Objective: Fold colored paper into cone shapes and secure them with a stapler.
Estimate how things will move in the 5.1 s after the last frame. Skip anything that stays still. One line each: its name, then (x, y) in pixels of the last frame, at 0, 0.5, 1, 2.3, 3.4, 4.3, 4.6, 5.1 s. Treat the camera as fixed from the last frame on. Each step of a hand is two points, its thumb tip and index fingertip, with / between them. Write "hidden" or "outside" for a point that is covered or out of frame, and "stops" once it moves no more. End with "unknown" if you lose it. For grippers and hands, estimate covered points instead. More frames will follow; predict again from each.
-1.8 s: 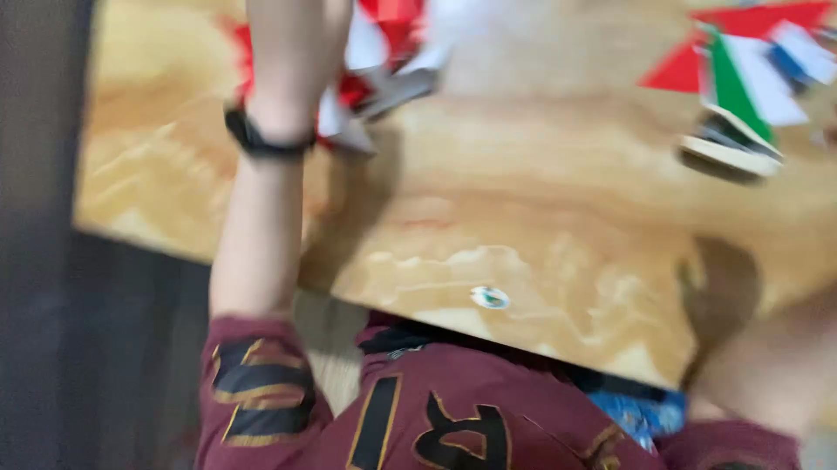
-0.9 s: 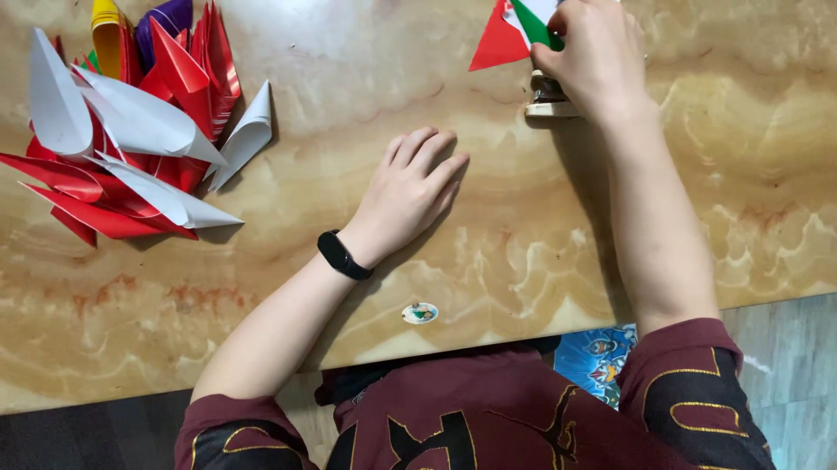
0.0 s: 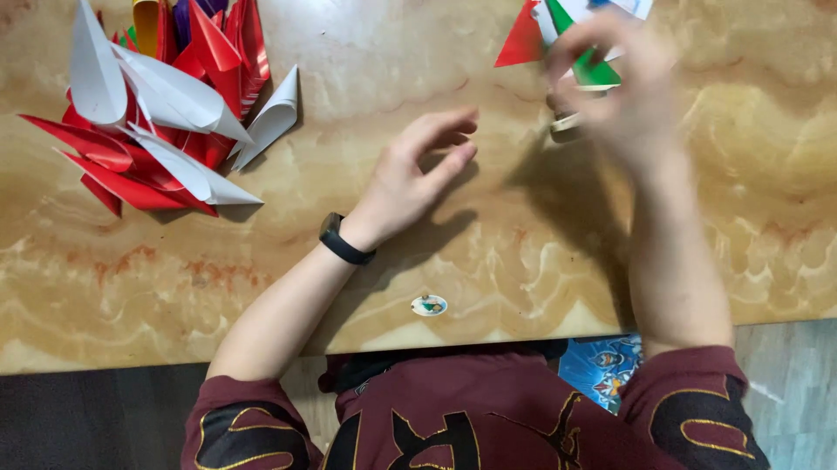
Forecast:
green paper piece: (588, 63) (467, 138) (447, 110) (440, 123) (451, 160) stops
left hand: (470, 161)/(476, 126) (434, 127)/(447, 104) (427, 121)/(426, 121) (450, 162)/(454, 138) (453, 158)/(449, 116) (450, 145)/(447, 104) (451, 148)/(447, 106) (450, 154)/(452, 121)
right hand: (567, 54)/(576, 32) (515, 115)/(518, 88) (475, 149)/(504, 143) (480, 173)/(480, 159) (466, 145)/(463, 132) (469, 153)/(459, 135) (470, 154)/(460, 136) (478, 155)/(465, 135)

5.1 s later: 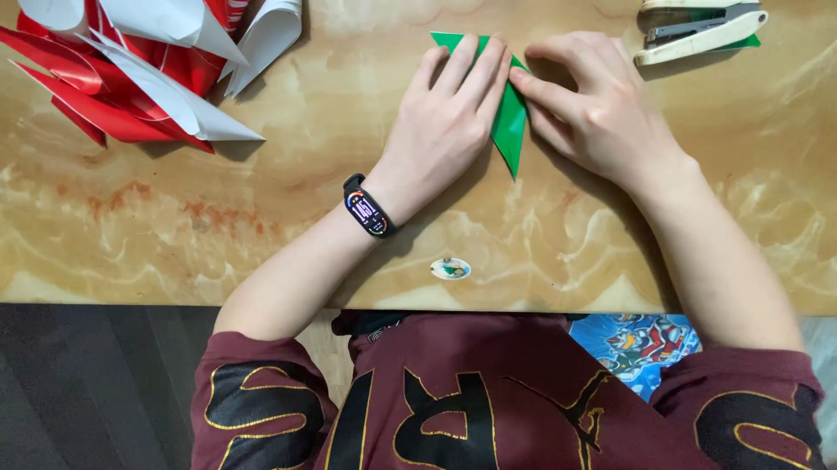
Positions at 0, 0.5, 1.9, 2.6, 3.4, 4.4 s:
green paper piece: (506, 104) (511, 102) (502, 80) (561, 42) (587, 50) (554, 55)
left hand: (494, 97)/(502, 53) (500, 98)/(507, 48) (481, 83)/(485, 71) (489, 98)/(491, 74) (499, 116)/(503, 86) (480, 90)/(483, 79)
right hand: (530, 100)/(517, 73) (536, 91)/(526, 66) (518, 91)/(517, 86) (547, 71)/(544, 94) (540, 92)/(536, 101) (527, 98)/(526, 107)

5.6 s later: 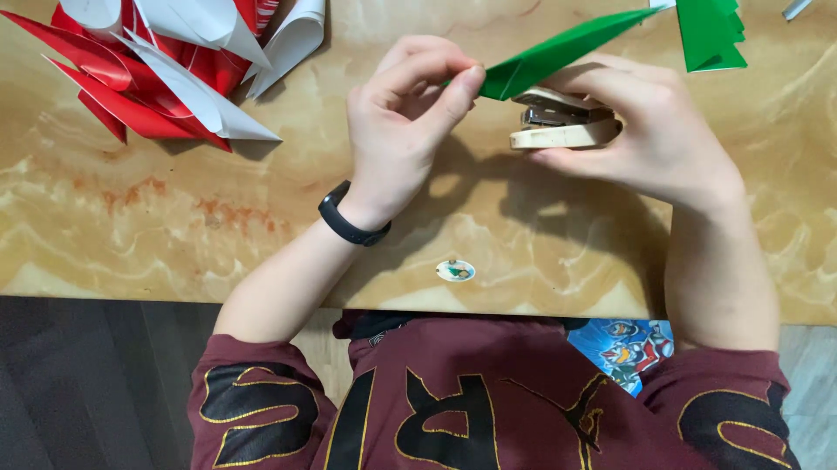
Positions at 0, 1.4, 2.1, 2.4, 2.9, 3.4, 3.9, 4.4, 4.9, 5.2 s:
green paper piece: (547, 57) (546, 57) (538, 82) (560, 71) (503, 102) (79, 83) (160, 109) stops
green paper piece: (709, 31) (709, 31) (709, 31) (709, 31) (709, 31) (709, 31) (709, 31) (709, 31) (742, 28) outside
cream stapler: (565, 123) (560, 111) (583, 70) stops
left hand: (470, 84)/(474, 77) (502, 133)/(516, 75) (493, 126)/(504, 76) (502, 133)/(519, 80) (499, 128)/(516, 107) (35, 53)/(19, 32) (128, 77)/(72, 57) (262, 70)/(262, 64) (444, 83)/(452, 73) (477, 97)/(489, 88)
right hand: (549, 155)/(552, 94) (555, 144)/(549, 89) (515, 162)/(511, 111) (524, 154)/(515, 123) (518, 167)/(510, 146) (506, 157)/(486, 101) (556, 118)/(546, 58) (684, 30)/(694, 12) (655, 69)/(678, 47) (718, 37)/outside

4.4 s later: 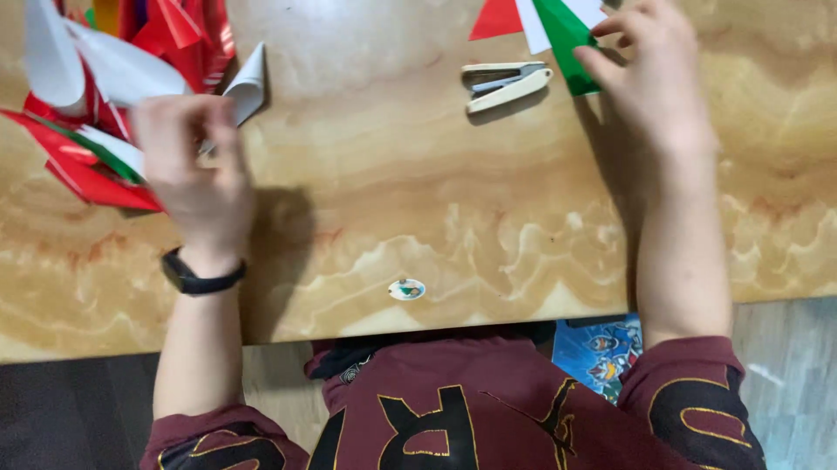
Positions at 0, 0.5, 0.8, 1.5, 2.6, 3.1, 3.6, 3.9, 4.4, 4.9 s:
green paper piece: (568, 39) (567, 46) (610, 27) (483, 141) (487, 137) (470, 146) (458, 160) stops
left hand: (212, 109)/(211, 104) (381, 106)/(386, 97) (414, 117)/(424, 108) (464, 154)/(471, 149) (454, 138)/(466, 122) (435, 148)/(422, 105) (448, 185)/(446, 169) (451, 184)/(451, 164) (457, 184)/(451, 182) (454, 177)/(444, 179)
right hand: (599, 46)/(604, 29) (580, 81)/(596, 60) (620, 49)/(624, 2) (507, 146)/(506, 129) (494, 164)/(492, 153) (478, 172)/(477, 152) (470, 192)/(470, 177) (472, 206)/(468, 183) (494, 200)/(477, 179) (491, 203)/(473, 175)

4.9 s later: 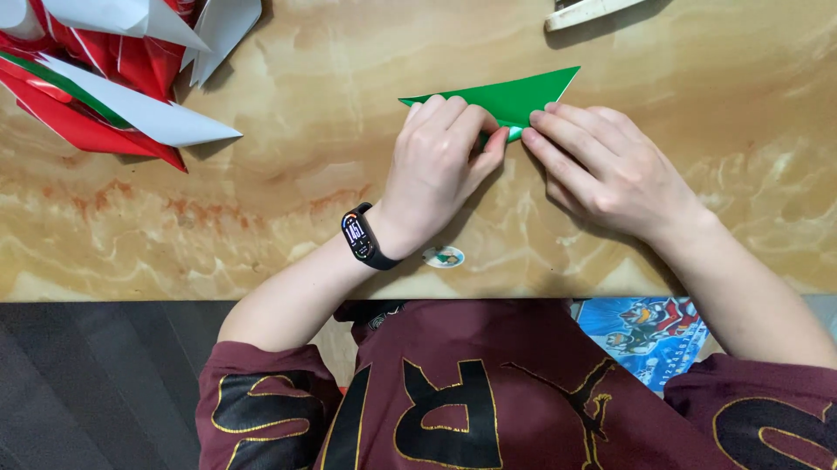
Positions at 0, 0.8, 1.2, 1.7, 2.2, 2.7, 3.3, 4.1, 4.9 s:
green paper piece: (504, 101) (505, 105) (505, 107) (504, 107) (497, 116) (521, 109) outside outside outside
left hand: (501, 133)/(487, 136) (496, 136)/(485, 139) (496, 139)/(485, 139) (495, 141)/(487, 138) (480, 188)/(490, 138) (505, 116)/(524, 55) outside unknown
right hand: (545, 166)/(527, 129) (542, 166)/(525, 132) (542, 166)/(526, 132) (541, 167)/(525, 133) (549, 159)/(531, 130) (561, 134)/(546, 106) outside outside outside

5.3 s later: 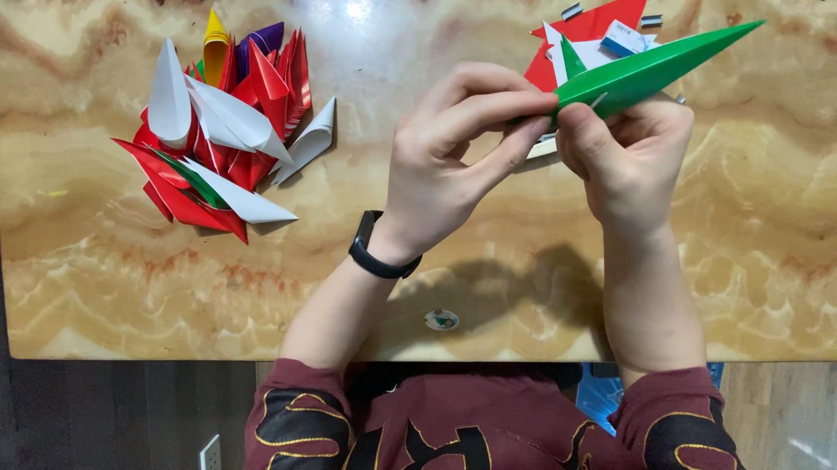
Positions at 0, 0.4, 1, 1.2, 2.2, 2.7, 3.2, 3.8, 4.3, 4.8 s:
green paper piece: (634, 76) (635, 84) (514, 24) (516, 31) (621, 127) (523, 51) (535, 74) (350, 101) (223, 149) (223, 149)
cream stapler: (541, 149) (541, 149) (527, 135) (553, 121) (580, 155) (589, 103) (500, 142) stops
left hand: (539, 131)/(548, 103) (544, 138)/(549, 111) (458, 54)/(461, 34) (464, 60)/(468, 43) (553, 173)/(556, 111) (503, 103)/(506, 49) (503, 118)/(507, 73) (370, 155)/(352, 125) (374, 144)/(356, 121) (617, 120)/(610, 90)
right hand: (575, 115)/(581, 126) (583, 113)/(577, 137) (537, 150)/(538, 124) (553, 153)/(554, 116) (556, 173)/(570, 129) (576, 144)/(574, 86) (560, 137)/(557, 97) (604, 180)/(574, 139) (717, 290)/(664, 383) outside

